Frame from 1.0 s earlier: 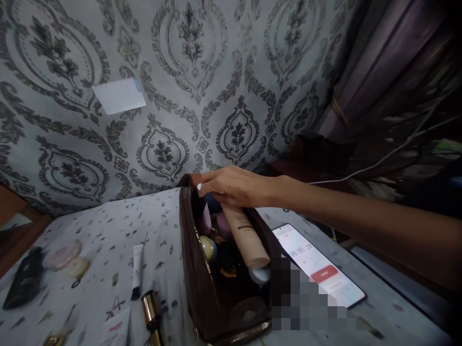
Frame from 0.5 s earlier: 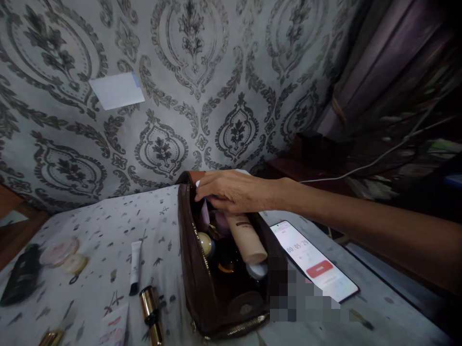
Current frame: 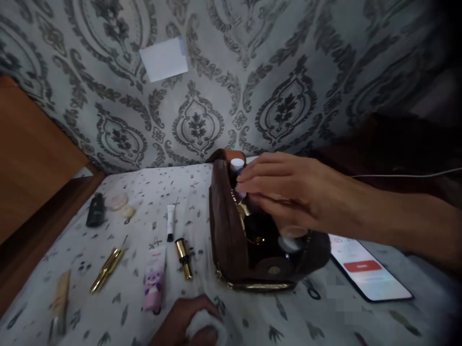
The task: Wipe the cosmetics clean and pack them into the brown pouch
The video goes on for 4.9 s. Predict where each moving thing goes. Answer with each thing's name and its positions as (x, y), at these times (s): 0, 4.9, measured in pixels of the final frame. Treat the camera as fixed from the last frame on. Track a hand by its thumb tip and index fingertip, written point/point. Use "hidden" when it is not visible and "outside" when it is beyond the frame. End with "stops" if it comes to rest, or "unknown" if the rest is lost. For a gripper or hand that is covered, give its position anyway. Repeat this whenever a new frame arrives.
dark green bottle: (96, 210) outside
white wipe: (206, 327) outside
left hand: (213, 327)/(217, 318) outside/(181, 340)

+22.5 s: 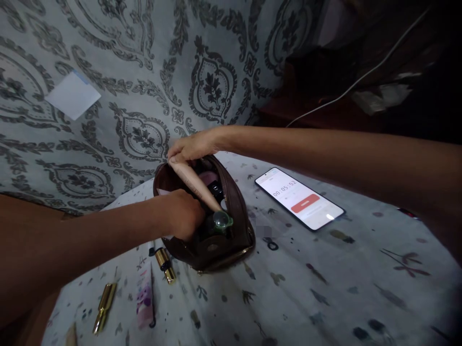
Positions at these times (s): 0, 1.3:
left hand: (192, 237)/(196, 232) (180, 190)/(189, 190)

